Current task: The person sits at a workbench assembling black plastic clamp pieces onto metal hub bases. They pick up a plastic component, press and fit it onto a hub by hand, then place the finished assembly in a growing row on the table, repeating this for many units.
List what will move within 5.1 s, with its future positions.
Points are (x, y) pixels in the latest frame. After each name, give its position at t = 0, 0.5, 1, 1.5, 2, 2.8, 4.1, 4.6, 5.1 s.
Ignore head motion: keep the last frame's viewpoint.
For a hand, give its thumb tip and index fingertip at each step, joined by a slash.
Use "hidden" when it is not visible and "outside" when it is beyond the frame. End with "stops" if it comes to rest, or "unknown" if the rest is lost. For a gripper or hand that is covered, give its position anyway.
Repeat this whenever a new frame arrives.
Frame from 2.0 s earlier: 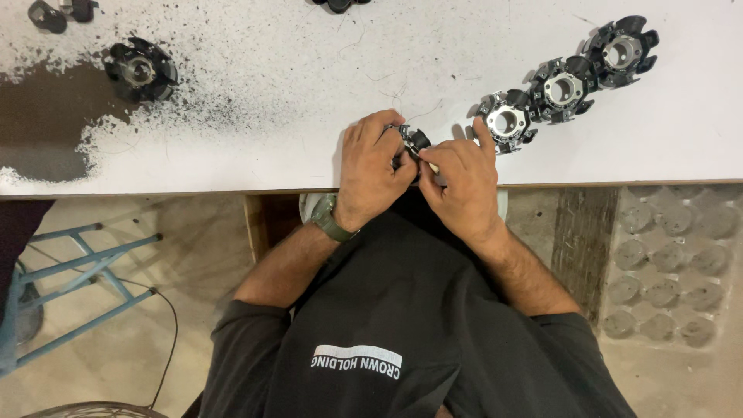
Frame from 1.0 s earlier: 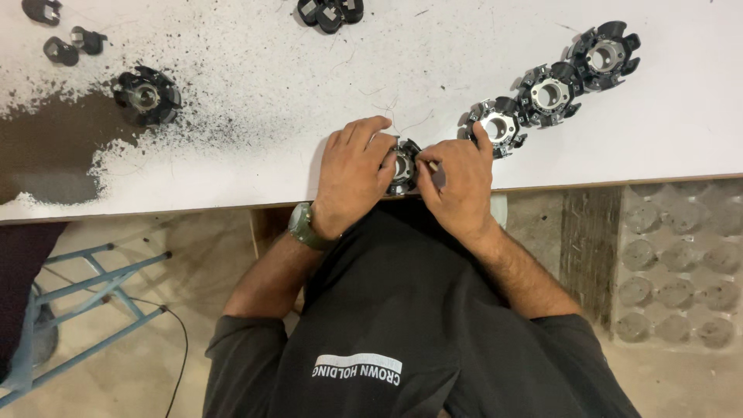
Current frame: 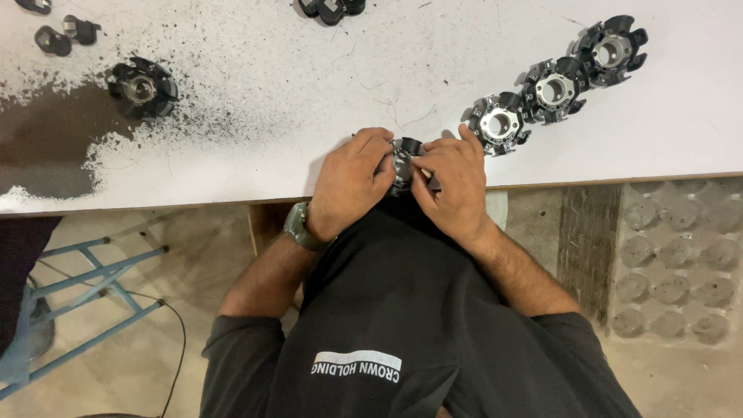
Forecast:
small blade tool: (423, 171) (453, 154) (483, 137) (484, 143) (432, 167) (429, 176) (421, 177) (427, 165) (426, 164)
black lobed hub with metal center: (403, 166) (406, 163) (459, 139) (483, 108) stops
black lobed hub with metal center: (142, 88) (142, 88) (145, 84) (298, 122) (395, 164) stops
left hand: (388, 159)/(386, 149) (391, 167)/(392, 157) (192, 68)/(94, 35) (329, 151)/(288, 63) (407, 186)/(392, 157) (401, 170)/(396, 152) (396, 166)/(392, 162) (394, 158)/(390, 141) (389, 155)/(389, 145)
right hand: (417, 168)/(418, 161) (416, 169)/(416, 162) (470, 133)/(477, 127) (478, 142)/(489, 139) (427, 164)/(431, 159) (424, 175)/(426, 166) (417, 173)/(415, 167) (422, 162)/(426, 156) (420, 161)/(424, 155)

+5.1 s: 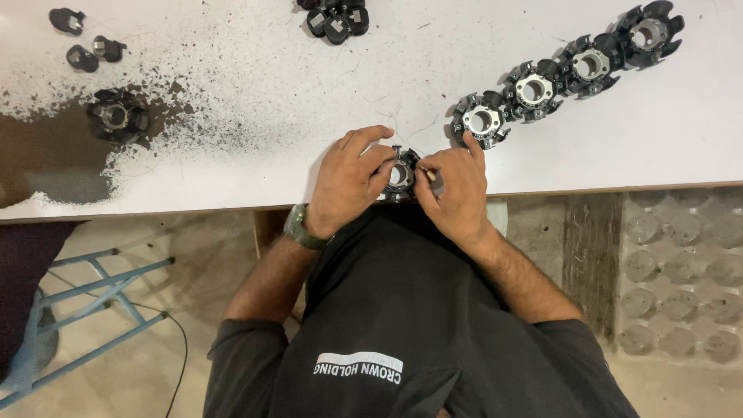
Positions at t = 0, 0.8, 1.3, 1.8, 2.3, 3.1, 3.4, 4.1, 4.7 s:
small blade tool: (426, 173) (421, 180) (419, 181) (462, 157) (488, 104) (464, 154) (443, 168) (425, 183) (422, 181)
black lobed hub with metal center: (481, 121) (481, 121) (481, 121) (481, 121) (501, 60) (499, 47) stops
black lobed hub with metal center: (397, 174) (397, 176) (398, 175) (436, 157) (464, 111) (466, 98) stops
black lobed hub with metal center: (117, 116) (117, 116) (117, 116) (117, 116) (220, 104) (345, 144) (394, 181) (396, 171) (398, 171)
black lobed hub with metal center: (534, 91) (534, 91) (534, 91) (534, 91) (560, 49) (563, 42) stops
black lobed hub with metal center: (590, 65) (590, 65) (590, 65) (590, 65) (621, 53) stops
black lobed hub with metal center: (648, 36) (648, 36) (648, 36) (648, 36) (677, 20) stops
left hand: (391, 164)/(391, 154) (391, 166)/(393, 155) (386, 172)/(383, 165) (306, 150)/(302, 146) (234, 100)/(192, 79) (374, 157)/(324, 107) (388, 211)/(409, 136) (397, 177)/(396, 164) (403, 176)/(399, 168)
right hand: (421, 170)/(425, 164) (416, 177)/(419, 169) (411, 177)/(414, 170) (452, 151)/(453, 146) (479, 99)/(482, 94) (465, 162)/(474, 155) (443, 173)/(452, 165) (420, 181)/(423, 173) (417, 179)/(419, 171)

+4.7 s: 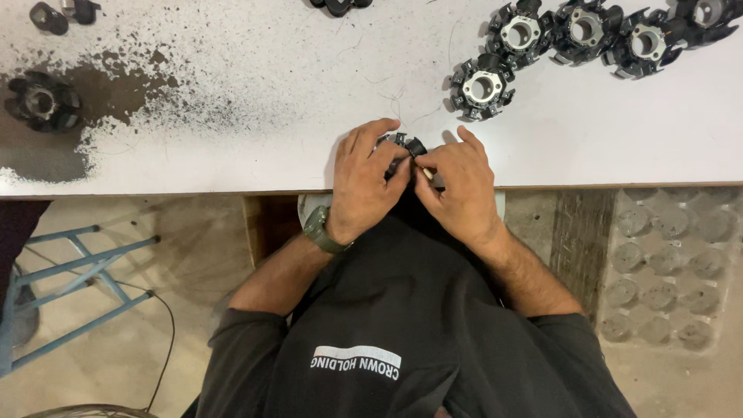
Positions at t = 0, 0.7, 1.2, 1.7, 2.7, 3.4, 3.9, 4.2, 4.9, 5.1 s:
small blade tool: (425, 171) (420, 172) (432, 167) (424, 174) hidden (542, 104) (439, 159) (424, 163) (413, 163) (415, 161)
black lobed hub with metal center: (401, 159) (401, 157) (399, 162) (401, 165) (407, 162) (534, 101) stops
black lobed hub with metal center: (42, 101) (42, 101) (42, 101) (42, 101) (42, 101) (141, 103) (384, 158) (389, 154) stops
left hand: (405, 165)/(401, 156) (400, 162)/(395, 156) (387, 151)/(388, 140) (393, 154)/(391, 144) (394, 170)/(390, 163) (182, 116)/(100, 47) (365, 174)/(413, 122) (392, 163)/(389, 141) (393, 155)/(387, 150) (388, 152)/(384, 150)
right hand: (419, 168)/(422, 161) (420, 169)/(420, 163) (425, 164)/(428, 158) (418, 171)/(420, 165) (421, 164)/(420, 159) (539, 109)/(545, 103) (441, 167)/(449, 161) (419, 164)/(425, 155) (409, 162)/(411, 153) (410, 161)/(414, 154)

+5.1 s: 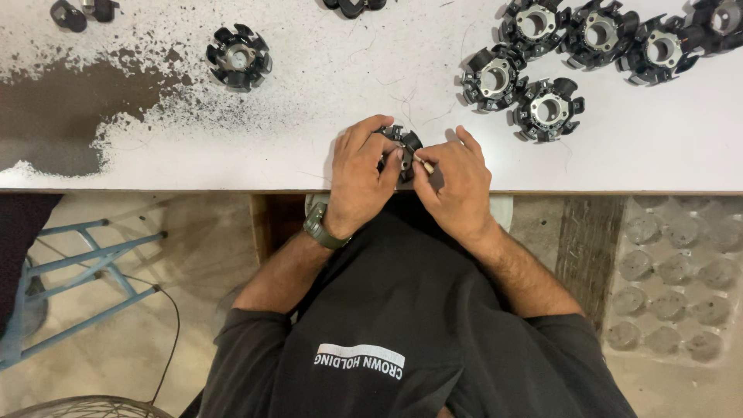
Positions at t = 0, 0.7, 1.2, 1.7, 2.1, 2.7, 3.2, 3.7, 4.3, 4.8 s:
left hand: (397, 154)/(393, 152) (393, 154)/(390, 145) (399, 153)/(393, 148) (394, 156)/(386, 156) (395, 158)/(392, 149) (394, 166)/(391, 159) (392, 159)/(386, 158) (388, 158)/(384, 158) (387, 148)/(385, 134) (385, 148)/(383, 136)

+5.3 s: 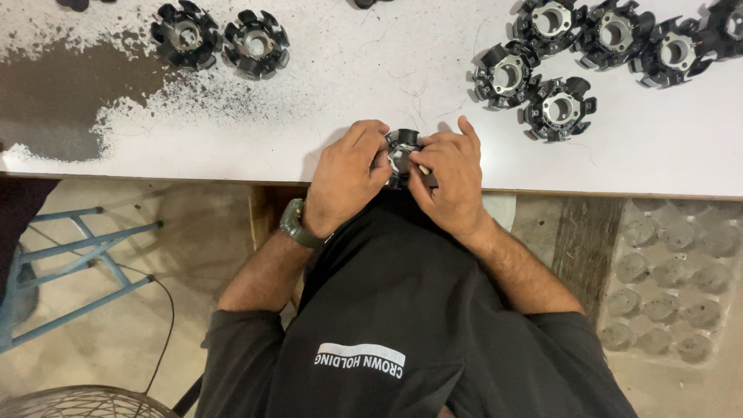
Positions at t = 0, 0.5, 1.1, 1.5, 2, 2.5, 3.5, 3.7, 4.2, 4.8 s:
small blade tool: (420, 167) (426, 165) (433, 163) (455, 158) (425, 165) (427, 166) (427, 164) (423, 164) (431, 156) (428, 157)
black lobed hub with metal center: (401, 158) (408, 150) (442, 77) stops
black lobed hub with metal center: (255, 44) (255, 44) (321, 116) (404, 153) (398, 150) (398, 150) (402, 148) (401, 149) stops
left hand: (383, 153)/(381, 142) (384, 164)/(383, 153) (357, 138)/(331, 45) (421, 177)/(424, 144) (395, 154)/(393, 143) (403, 163)/(394, 149) (397, 153)/(390, 151) (396, 153)/(391, 151) (393, 142)/(390, 127) (386, 144)/(387, 133)
right hand: (414, 164)/(416, 158) (417, 146)/(416, 138) (431, 165)/(437, 159) (451, 162)/(462, 153) (419, 163)/(422, 152) (421, 164)/(424, 154) (420, 161)/(424, 153) (416, 161)/(419, 151) (423, 152)/(428, 145) (420, 154)/(426, 145)

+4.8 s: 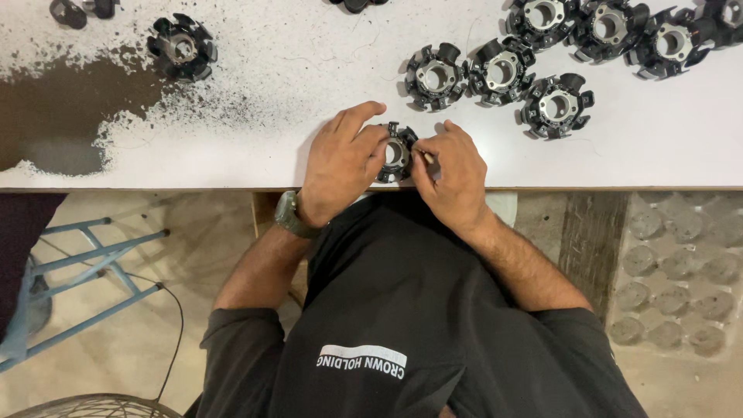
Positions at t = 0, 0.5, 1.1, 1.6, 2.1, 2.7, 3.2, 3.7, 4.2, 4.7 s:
small blade tool: (425, 157) (421, 165) (421, 171) (466, 151) (513, 131) (531, 96) (450, 154) (427, 162) stops
black lobed hub with metal center: (556, 106) (556, 106) (556, 106) (556, 106) (556, 106) (597, 90) (590, 91) stops
black lobed hub with metal center: (392, 152) (396, 157) (401, 155) (418, 155) (496, 133) (517, 101) (524, 97) stops
black lobed hub with metal center: (181, 48) (181, 48) (181, 48) (181, 48) (181, 45) (384, 137) (402, 150) (401, 152) (406, 148) (407, 147)
left hand: (382, 146)/(383, 135) (386, 147)/(387, 138) (387, 158)/(383, 151) (403, 160)/(399, 151) (233, 52)/outside (397, 171)/(395, 85) (408, 157)/(402, 138) (397, 155)/(397, 144) (402, 152)/(397, 149) (403, 151)/(398, 148)
right hand: (417, 154)/(422, 145) (412, 162)/(415, 155) (412, 161)/(413, 154) (425, 158)/(427, 155) (505, 129)/(511, 124) (527, 95)/(533, 92) (451, 156)/(460, 147) (423, 163)/(426, 151) stops

